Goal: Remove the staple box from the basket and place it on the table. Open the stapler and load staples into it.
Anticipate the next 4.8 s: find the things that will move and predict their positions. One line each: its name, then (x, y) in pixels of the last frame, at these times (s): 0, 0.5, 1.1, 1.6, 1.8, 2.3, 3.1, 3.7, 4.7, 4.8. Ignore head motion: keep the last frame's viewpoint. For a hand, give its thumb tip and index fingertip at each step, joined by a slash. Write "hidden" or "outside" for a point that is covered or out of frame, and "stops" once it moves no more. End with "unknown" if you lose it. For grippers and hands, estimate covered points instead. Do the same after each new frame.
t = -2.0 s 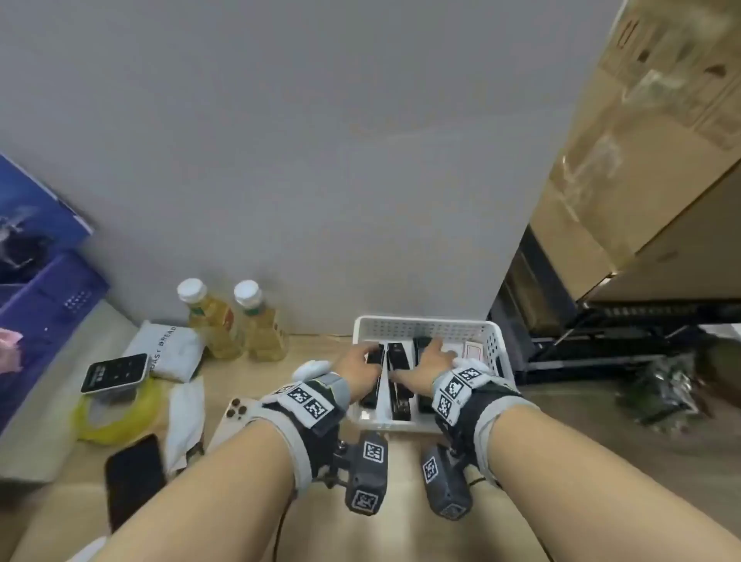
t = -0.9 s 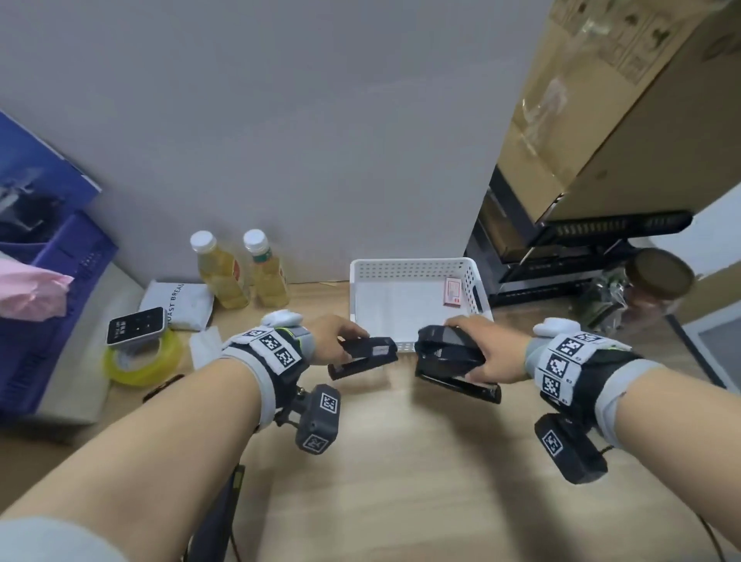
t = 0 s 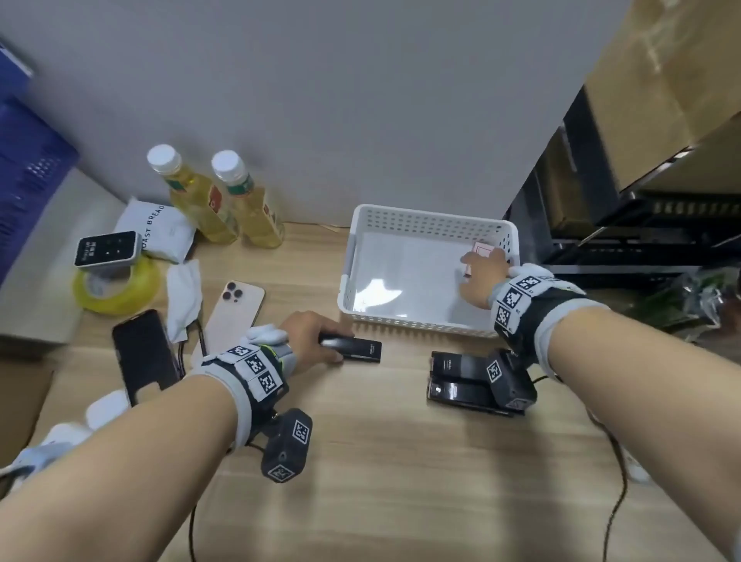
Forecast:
small black stapler: (352, 348) (349, 347) (342, 349) (342, 349) (342, 349) (327, 354) (340, 366) (305, 395) (322, 447) (322, 447)
red and white staple box: (480, 251) (437, 264) (329, 408) (314, 405) (315, 409) (315, 409) (315, 409) (315, 409) (345, 402) (349, 402)
left hand: (340, 360)/(352, 334) (339, 360)/(343, 328) (294, 389)/(299, 358) (322, 354)/(319, 331) (320, 360)/(315, 342) (324, 353)/(321, 342) (300, 351)/(299, 346) (312, 350)/(311, 337) (331, 405)/(337, 385) (333, 407)/(339, 386)
right hand: (460, 277)/(464, 264) (438, 263)/(443, 272) (336, 426)/(322, 403) (316, 410)/(313, 384) (342, 409)/(338, 391) (318, 364)/(313, 330) (407, 346)/(409, 327) (315, 396)/(318, 381) (355, 398)/(353, 379) (355, 397)/(350, 381)

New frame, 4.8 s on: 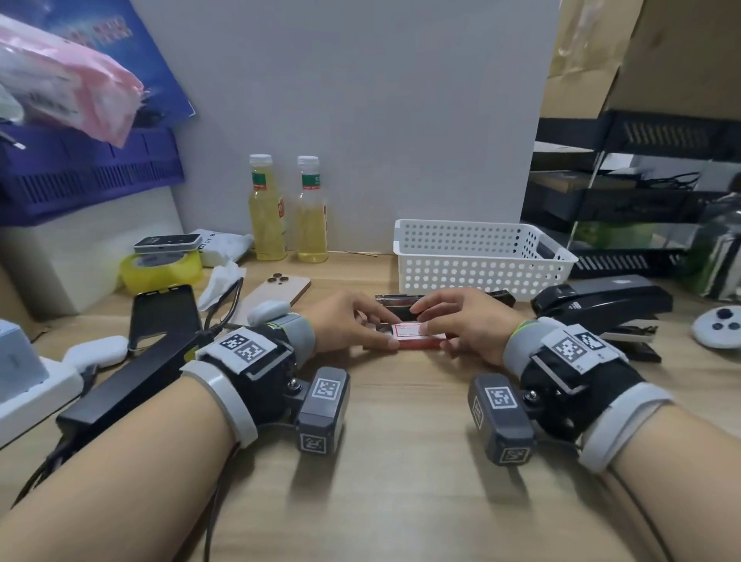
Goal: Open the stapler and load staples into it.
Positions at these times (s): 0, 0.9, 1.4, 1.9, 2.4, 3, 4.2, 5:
red and white staple box: (417, 336) (430, 332) (434, 333) (430, 332) stops
silver staple strips: hidden (400, 338) (400, 338) (392, 335) (384, 297) (358, 274) (363, 278) (353, 274)
left hand: (398, 342)/(403, 321) (391, 344)/(401, 328) (397, 327)/(400, 325) (394, 342)/(397, 331) (387, 306)/(389, 302) (355, 278)/(358, 276) (360, 283)/(363, 279) (348, 278)/(353, 275)
right hand: (422, 335)/(414, 320) (438, 326)/(429, 317) (420, 311)/(413, 307) (398, 345)/(401, 339) (412, 281)/(407, 278) (388, 296)/(385, 292) (388, 296)/(383, 293) (381, 295)/(374, 298)

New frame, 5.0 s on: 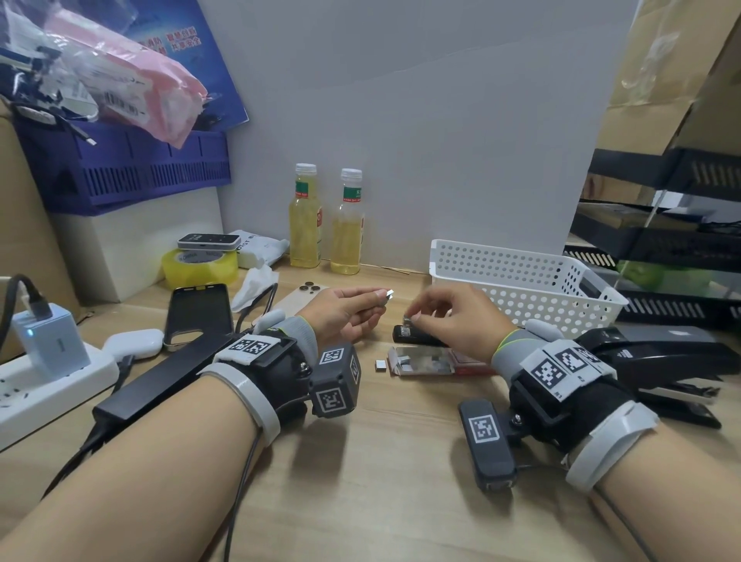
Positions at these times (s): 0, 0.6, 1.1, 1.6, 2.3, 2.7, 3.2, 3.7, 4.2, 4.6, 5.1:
silver staple strips: (389, 294) (385, 294) (390, 298) (390, 299) (392, 301) (392, 300) (393, 301) (404, 304) (400, 314) stops
left hand: (383, 297)/(387, 294) (378, 297)/(382, 294) (383, 300)/(387, 297) (386, 301)/(388, 298) (388, 301)/(390, 299) (388, 301)/(390, 299) (388, 302)/(392, 299) (398, 310)/(403, 304) (406, 319)/(410, 310) (396, 307)/(402, 304) (394, 301)/(399, 303)
right hand: (415, 318)/(408, 321) (398, 315)/(400, 312) (429, 300)/(433, 304) (436, 311)/(436, 307) (431, 316)/(429, 318) (430, 317)/(428, 317) (440, 299)/(430, 310) (413, 308)/(412, 304) (406, 320)/(415, 315) (445, 312)/(443, 311) (443, 319)/(439, 319)

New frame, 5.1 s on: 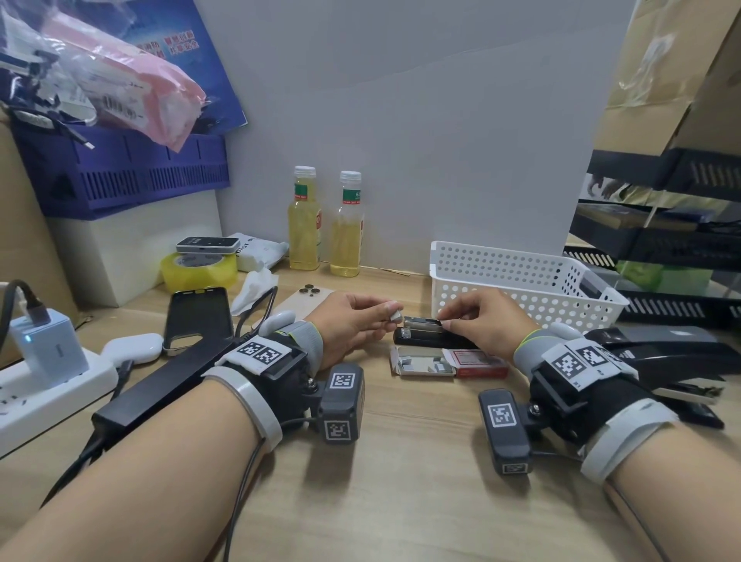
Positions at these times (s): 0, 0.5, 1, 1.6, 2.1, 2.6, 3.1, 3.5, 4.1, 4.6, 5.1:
left hand: (395, 304)/(400, 306) (397, 309)/(400, 307) (394, 317)/(400, 308) (401, 319)/(405, 312) stops
right hand: (444, 321)/(440, 321) (445, 321)/(444, 320) (452, 307)/(445, 316) (411, 320)/(410, 312) (410, 323)/(410, 319) (429, 301)/(431, 297) (450, 319)/(445, 313) (450, 325)/(445, 322) (450, 327)/(445, 326) stops

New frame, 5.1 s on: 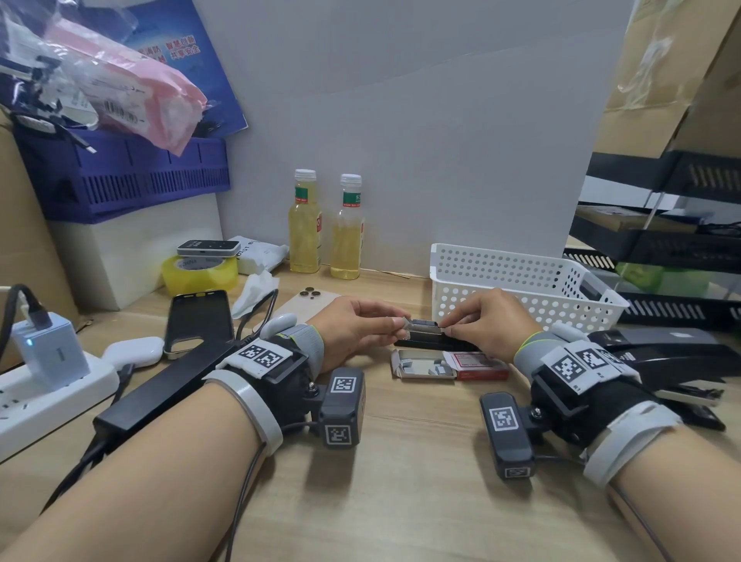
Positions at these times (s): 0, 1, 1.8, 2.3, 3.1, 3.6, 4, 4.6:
silver staple strips: (409, 323) (407, 324) (407, 323) (407, 322) (406, 323) (394, 318) stops
right hand: (447, 330)/(441, 328) (443, 334)/(439, 331) (433, 333)/(432, 331) (435, 328)/(432, 328) (434, 333)/(437, 331) (433, 332)/(435, 330) (432, 332)/(431, 330) (443, 331)/(437, 331)

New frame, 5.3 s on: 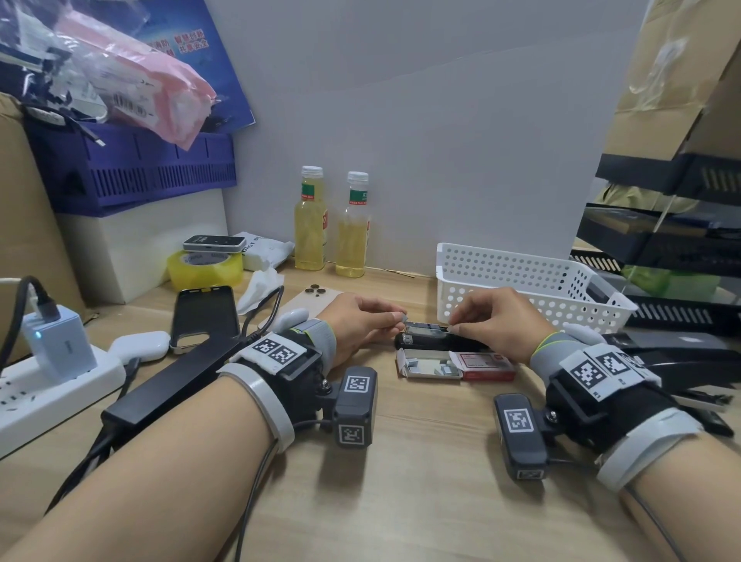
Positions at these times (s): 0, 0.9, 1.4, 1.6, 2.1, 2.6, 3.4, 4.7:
small black stapler: (437, 338) (437, 338) (437, 338) (437, 338) (437, 338) (437, 338) (437, 338) (456, 337)
silver staple strips: (403, 320) (403, 320) (403, 320) (403, 318) (418, 317) (462, 312) (456, 327) hidden
left hand: (400, 320)/(404, 315) (400, 320)/(404, 315) (400, 320)/(404, 314) (401, 317)/(405, 310) (408, 318)/(410, 309) (409, 316)/(415, 315) (411, 323)/(417, 318) (414, 335)/(414, 321)
right hand: (453, 331)/(453, 326) (453, 329)/(449, 329) (460, 313)/(451, 322) (456, 301)/(449, 312) (419, 322)/(415, 311) (458, 313)/(460, 308) (455, 327)/(457, 326) (492, 329)/(492, 333)

